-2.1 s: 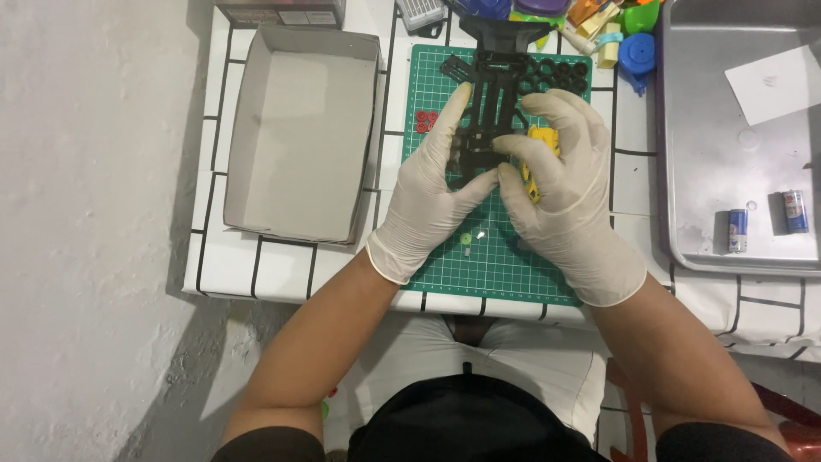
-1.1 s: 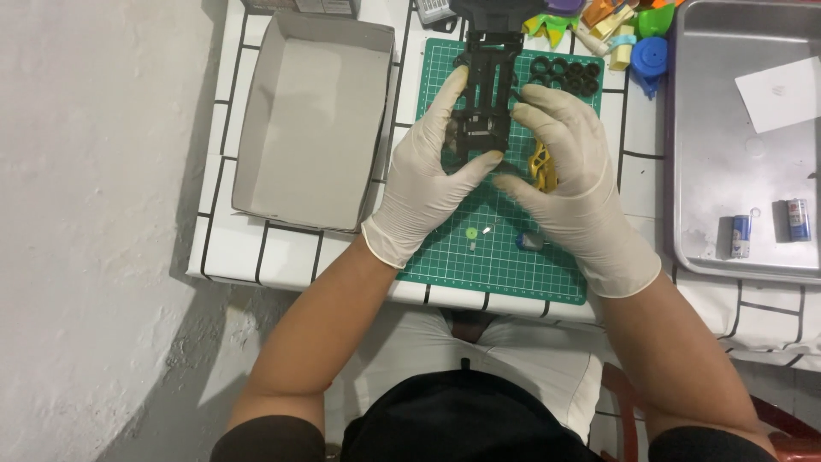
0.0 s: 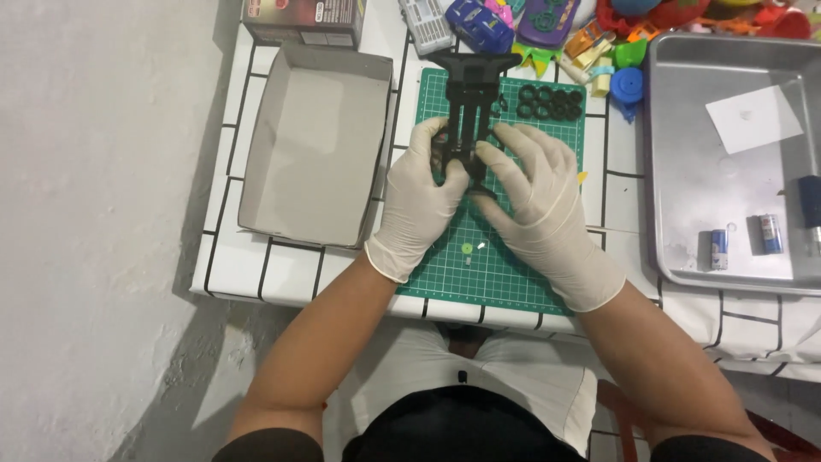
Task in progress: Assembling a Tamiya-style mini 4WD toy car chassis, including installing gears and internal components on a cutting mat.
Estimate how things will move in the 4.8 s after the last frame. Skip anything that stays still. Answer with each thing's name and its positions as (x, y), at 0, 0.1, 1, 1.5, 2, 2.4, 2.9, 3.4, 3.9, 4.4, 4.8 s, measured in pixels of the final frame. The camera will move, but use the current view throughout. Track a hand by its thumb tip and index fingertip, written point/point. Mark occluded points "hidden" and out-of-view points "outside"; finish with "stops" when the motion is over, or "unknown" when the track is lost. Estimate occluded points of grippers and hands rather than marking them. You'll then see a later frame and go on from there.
black toy car chassis: (470, 122) (467, 123) (474, 155) (473, 165) (478, 167) (488, 163) (488, 167) (479, 163) stops
small silver motor with blue cap: (520, 254) (520, 254) (520, 254) (520, 254) (520, 254) (520, 254) (523, 255) (520, 256) (532, 253) (561, 262) (572, 263)
left hand: (456, 164)/(451, 124) (457, 163)/(452, 127) (401, 166)/(388, 97) (417, 161)/(408, 107) (442, 162)/(448, 126) (482, 182)/(486, 154) (488, 189)/(494, 155) (483, 258)/(487, 232) (476, 266)/(466, 251) (504, 251)/(494, 253) (503, 257)/(505, 249)
right hand: (473, 191)/(478, 149) (473, 191)/(476, 149) (484, 216)/(494, 152) (476, 227)/(483, 165) (490, 228)/(501, 165) (523, 272)/(526, 243) (521, 259)/(525, 244) (534, 269)/(524, 227) (534, 267)/(533, 225) (568, 270)/(570, 240) (577, 270)/(583, 239)

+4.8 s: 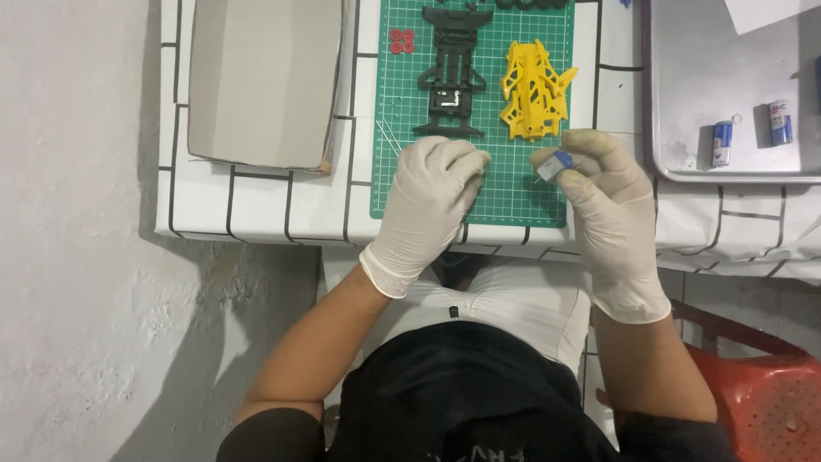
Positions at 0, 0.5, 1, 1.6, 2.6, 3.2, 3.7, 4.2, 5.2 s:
small silver motor with blue cap: (553, 166) (522, 202) (510, 205) (492, 157) (481, 166) (483, 165) (475, 163) (479, 170) (486, 146)
left hand: (482, 172)/(483, 164) (520, 229)/(520, 192) (508, 218)/(511, 185) (491, 170)/(483, 154) (491, 182)/(477, 161) (491, 180)/(478, 161) (486, 175)/(475, 160) (482, 184)/(477, 164) (491, 155)/(481, 138)
right hand: (558, 172)/(566, 138) (526, 217)/(523, 181) (503, 216)/(523, 182) (485, 167)/(496, 141) (481, 169)/(483, 154) (483, 148)/(498, 195) (465, 155)/(486, 198) (477, 164)/(487, 204) (493, 171)/(497, 163)

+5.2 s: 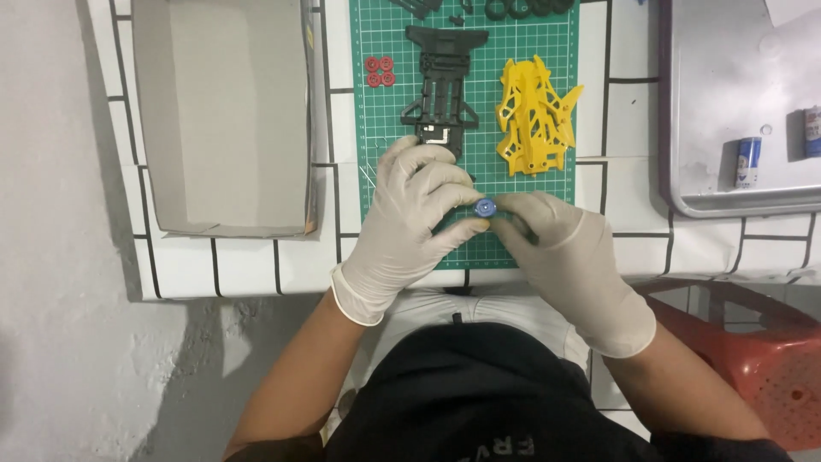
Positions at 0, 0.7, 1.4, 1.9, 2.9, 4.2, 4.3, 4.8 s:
small silver motor with blue cap: (485, 208) (491, 206) (493, 207) (490, 208) (488, 209) (469, 210) (455, 223) (470, 316)
tiny pale pinion gear: hidden hidden hidden hidden hidden hidden (478, 233) (494, 332)
left hand: (491, 218)/(479, 198) (496, 222)/(481, 207) (498, 217)/(485, 203) (498, 216)/(484, 200) (494, 208)/(483, 198) (490, 220)/(477, 206) (473, 235)/(468, 224) (477, 320)/(488, 317)
right hand: (494, 217)/(498, 207) (532, 197)/(514, 190) (536, 198)/(517, 195) (492, 199)/(511, 235) (496, 213)/(500, 235) (505, 222)/(497, 203) (494, 245)/(500, 193) (481, 335)/(509, 320)

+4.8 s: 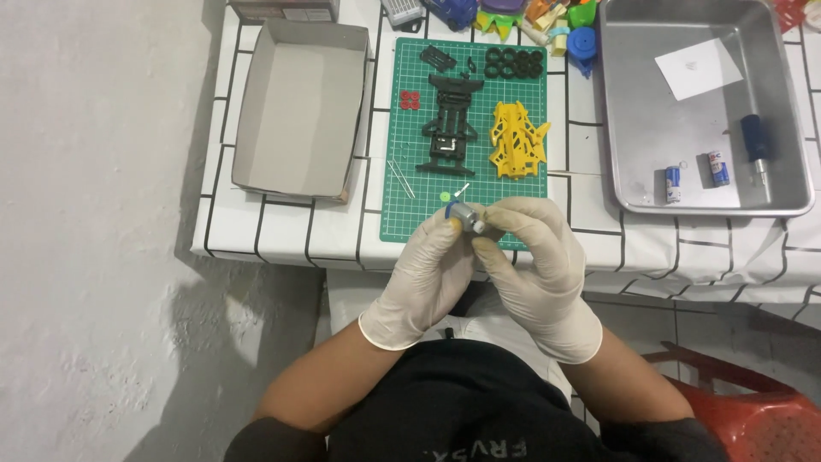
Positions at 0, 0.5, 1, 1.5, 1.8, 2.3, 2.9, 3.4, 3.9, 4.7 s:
small silver motor with blue cap: (462, 214) (460, 221) (475, 230) (522, 96) (486, 67) (477, 86) (478, 88) (456, 127) (450, 130) (449, 135)
left hand: (467, 214)/(475, 217) (472, 227)/(467, 224) (494, 244)/(480, 228) (445, 180)/(441, 114) (455, 178)/(444, 107) (457, 158)/(441, 104) (456, 156)/(443, 107) (448, 153)/(442, 114) (444, 151)/(441, 114) (442, 152)/(440, 119)
right hand: (469, 235)/(488, 213) (470, 236)/(489, 216) (468, 236)/(483, 219) (518, 111)/(521, 85) (490, 80)/(485, 53) (481, 96)/(474, 71) (477, 100)/(478, 75) (459, 135)/(451, 118) (451, 134)/(447, 121) (453, 137)/(451, 127)

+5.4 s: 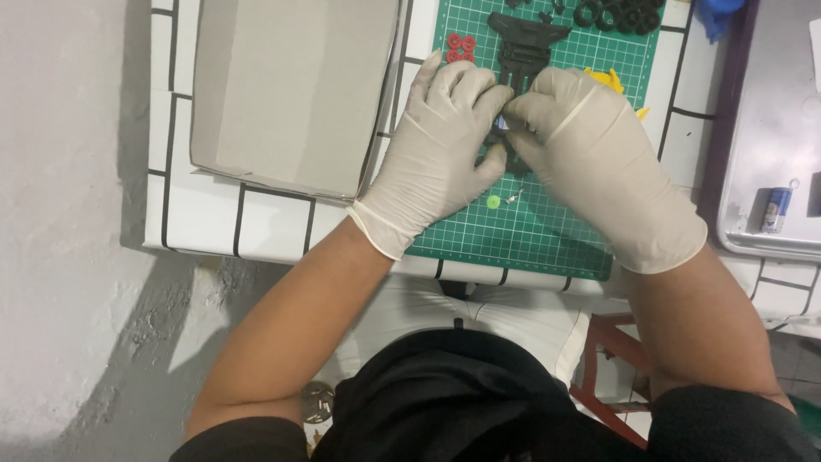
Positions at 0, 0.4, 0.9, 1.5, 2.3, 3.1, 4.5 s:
left hand: (498, 147)/(502, 97) (501, 146)/(503, 101) (509, 160)/(511, 78) (639, 406)/(660, 364) (602, 153)/(643, 130) (628, 190)/(634, 115) (520, 174)/(517, 114)
right hand: (516, 122)/(537, 138) (519, 125)/(525, 141) (600, 105)/(571, 91) (750, 83)/(774, 32) (734, 87)/(752, 45) (584, 128)/(574, 106) (544, 138)/(539, 112)

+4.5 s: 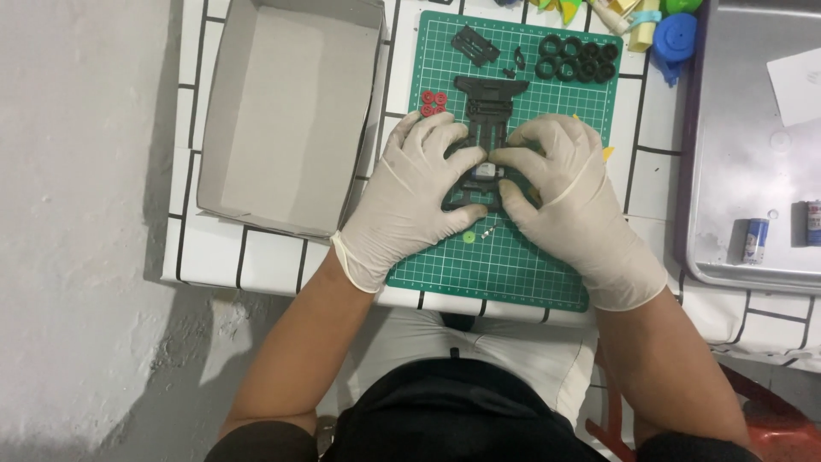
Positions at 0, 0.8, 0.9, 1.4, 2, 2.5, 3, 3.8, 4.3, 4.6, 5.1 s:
black slotted plastic cover plate: (475, 46) (475, 46) (475, 46) (475, 46) (475, 46) (475, 46) (480, 50) (527, 137) (520, 102) (553, 64) (556, 81)
left hand: (486, 212)/(479, 159) (482, 219)/(483, 151) (482, 219)/(483, 155) (488, 225)/(480, 167) (496, 207)/(484, 147) (466, 7)/(473, 19) (464, 14)/(457, 10) (532, 138)/(537, 133) (486, 88)/(500, 73) (467, 82)/(480, 70) (462, 74)/(472, 54)
right hand: (504, 179)/(497, 157) (509, 179)/(505, 158) (511, 179)/(503, 165) (511, 181)/(500, 171) (568, 144)/(563, 131) (613, 129)/(615, 131) (610, 129)/(613, 129) (531, 143)/(549, 122) (534, 117)/(531, 97) (564, 78)/(553, 60) (583, 90)/(571, 79)

